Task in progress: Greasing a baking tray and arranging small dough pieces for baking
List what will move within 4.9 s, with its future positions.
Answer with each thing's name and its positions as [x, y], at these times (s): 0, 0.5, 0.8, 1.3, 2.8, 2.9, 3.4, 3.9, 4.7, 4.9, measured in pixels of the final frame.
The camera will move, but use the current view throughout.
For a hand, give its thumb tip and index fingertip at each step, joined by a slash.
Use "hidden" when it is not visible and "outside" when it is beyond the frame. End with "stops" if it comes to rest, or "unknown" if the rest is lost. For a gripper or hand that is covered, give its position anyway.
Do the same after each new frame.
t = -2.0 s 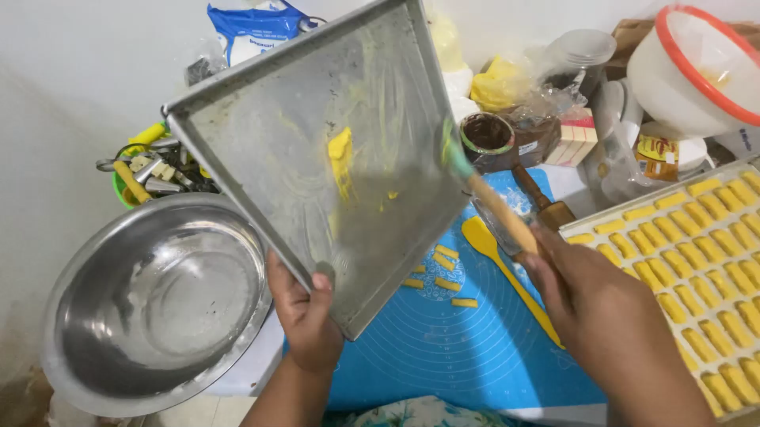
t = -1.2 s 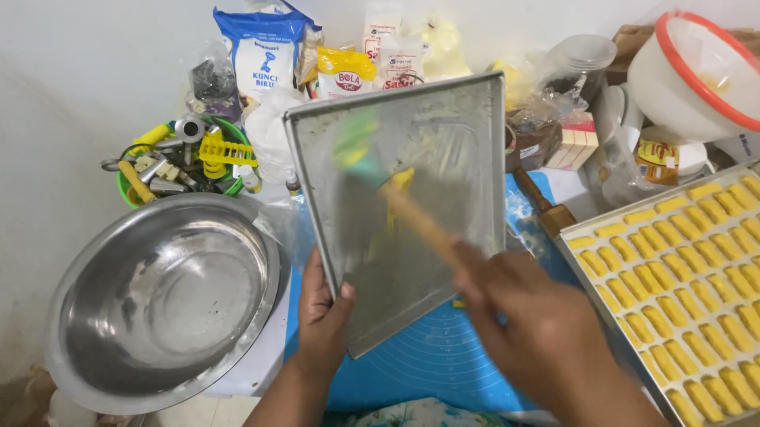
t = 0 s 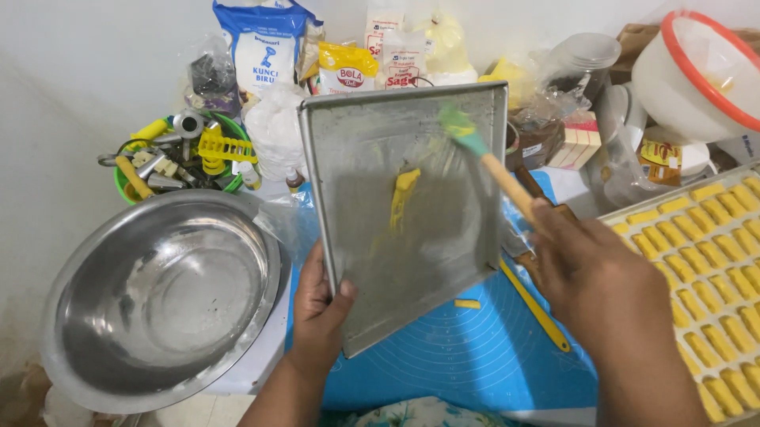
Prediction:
square metal baking tray: [404, 208] [406, 207] [405, 210] [430, 224] [352, 212] [364, 222] [325, 177] [336, 168] [296, 161] [287, 155]
green silicone brush with wooden handle: [505, 180] [460, 213] [423, 259] [418, 240] [478, 198] [483, 176] [458, 237] [435, 275] [446, 257] [403, 303]
left hand: [347, 282]/[337, 229] [338, 267]/[328, 221] [330, 267]/[324, 224] [351, 274]/[347, 225] [292, 281]/[280, 233] [301, 288]/[286, 236] [306, 297]/[263, 241] [337, 313]/[303, 269] [310, 300]/[264, 259] [286, 280]/[247, 230]
right hand: [537, 242]/[540, 205] [504, 277]/[499, 240] [494, 310]/[481, 278] [477, 290]/[468, 261] [509, 255]/[509, 218] [501, 226]/[507, 191] [482, 287]/[484, 256] [476, 316]/[457, 294] [474, 325]/[475, 271] [465, 357]/[443, 319]

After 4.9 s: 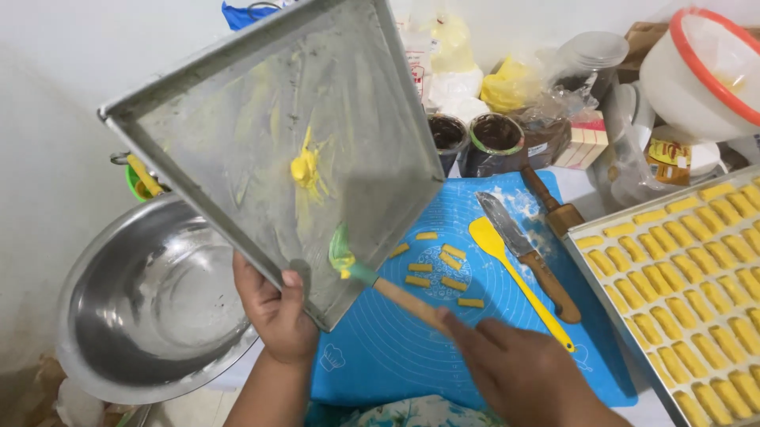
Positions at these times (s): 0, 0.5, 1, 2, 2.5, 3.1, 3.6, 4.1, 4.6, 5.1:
square metal baking tray: [291, 152] [377, 197] [368, 187] [443, 213] [422, 189] [384, 172] [396, 188] [374, 186] [379, 192] [342, 171]
green silicone brush with wooden handle: [404, 299] [443, 218] [489, 220] [422, 283] [426, 292] [534, 268] [487, 278] [508, 257] [499, 283] [466, 270]
left hand: [288, 274]/[251, 225] [313, 269]/[300, 225] [283, 257]/[279, 217] [340, 233]/[350, 196] [326, 219]/[328, 182] [272, 223]/[278, 182] [286, 234]/[289, 193] [266, 231]/[276, 193] [270, 241]/[285, 198] [264, 247]/[255, 211]
right hand: [465, 353]/[443, 315] [499, 282]/[483, 243] [549, 296]/[531, 248] [504, 280]/[454, 278] [508, 312]/[466, 293] [635, 277]/[584, 262] [568, 296]/[524, 274] [603, 278]/[554, 249] [594, 311]/[534, 274] [530, 331]/[509, 284]

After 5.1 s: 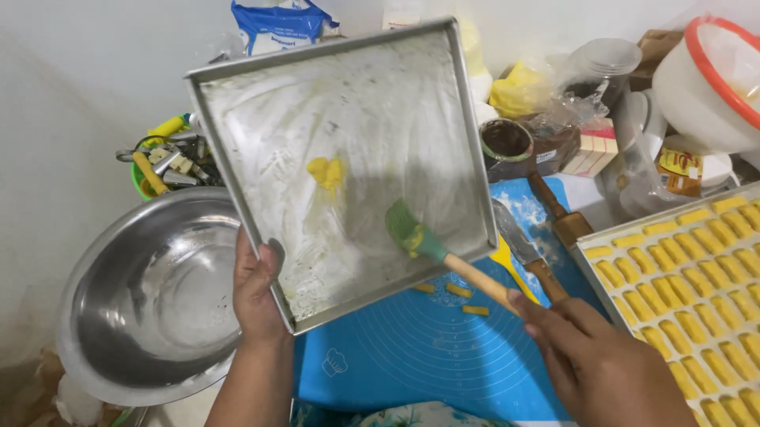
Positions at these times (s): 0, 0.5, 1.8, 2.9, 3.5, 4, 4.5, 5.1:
square metal baking tray: [350, 172] [349, 157] [368, 158] [367, 160] [336, 151] [401, 184] [446, 221] [432, 218]
green silicone brush with wooden handle: [473, 275] [480, 183] [455, 223] [483, 229] [434, 324] [417, 280] [485, 199] [449, 248]
left hand: [270, 247]/[262, 210] [313, 277]/[282, 221] [352, 302]/[323, 264] [363, 302]/[332, 256] [316, 267]/[276, 222] [331, 258]/[313, 216] [366, 274]/[359, 222] [342, 243]/[347, 204]
right hand: [537, 338]/[516, 290] [502, 247]/[507, 206] [487, 254]/[468, 238] [519, 275]/[504, 249] [497, 385]/[468, 328] [500, 329]/[469, 300] [519, 275]/[510, 220] [536, 310]/[489, 272]

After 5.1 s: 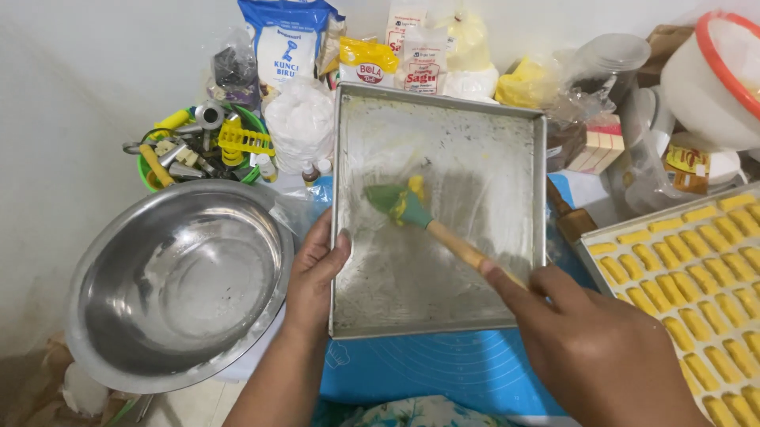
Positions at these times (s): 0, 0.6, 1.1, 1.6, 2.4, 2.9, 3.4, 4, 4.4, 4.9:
square metal baking tray: [437, 213] [438, 209] [422, 201] [419, 202] [383, 190] [385, 186] [385, 189] [367, 158] [361, 156] [341, 179]
green silicone brush with wooden handle: [454, 243] [530, 221] [507, 241] [478, 262] [515, 250] [496, 277] [471, 292] [456, 294] [447, 328] [480, 278]
left hand: [347, 237]/[352, 198] [325, 230]/[334, 199] [320, 228]/[319, 198] [324, 228]/[325, 194] [315, 218]/[309, 186] [314, 228]/[304, 192] [318, 231]/[302, 194] [339, 239]/[297, 197] [341, 227]/[299, 188] [293, 224]/[275, 198]
right hand: [540, 307]/[493, 267] [595, 286]/[577, 240] [569, 314]/[554, 268] [528, 327]/[513, 278] [550, 311]/[545, 273] [560, 337]/[538, 295] [535, 351]/[510, 305] [501, 349]/[488, 313] [489, 350]/[461, 330] [525, 337]/[502, 303]

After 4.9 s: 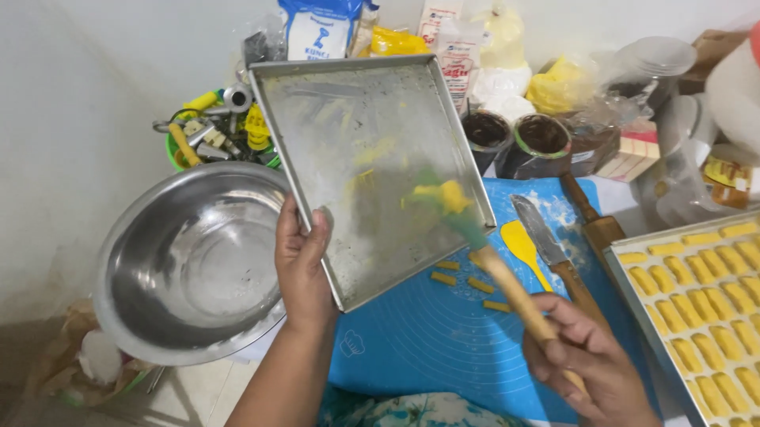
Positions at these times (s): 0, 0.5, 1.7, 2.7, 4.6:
square metal baking tray: [368, 172] [360, 181] [148, 146] [172, 166] hidden
green silicone brush with wooden handle: [505, 282] [528, 229] [541, 234] [512, 159] [476, 164]
left hand: [318, 215]/[299, 187] [298, 217]/[286, 190] [39, 247]/[46, 185] [62, 251]/[79, 200] unknown
right hand: [549, 346]/[526, 309] [558, 307]/[534, 276] [564, 297]/[554, 267] [511, 195]/[514, 179] [492, 211]/[497, 196]

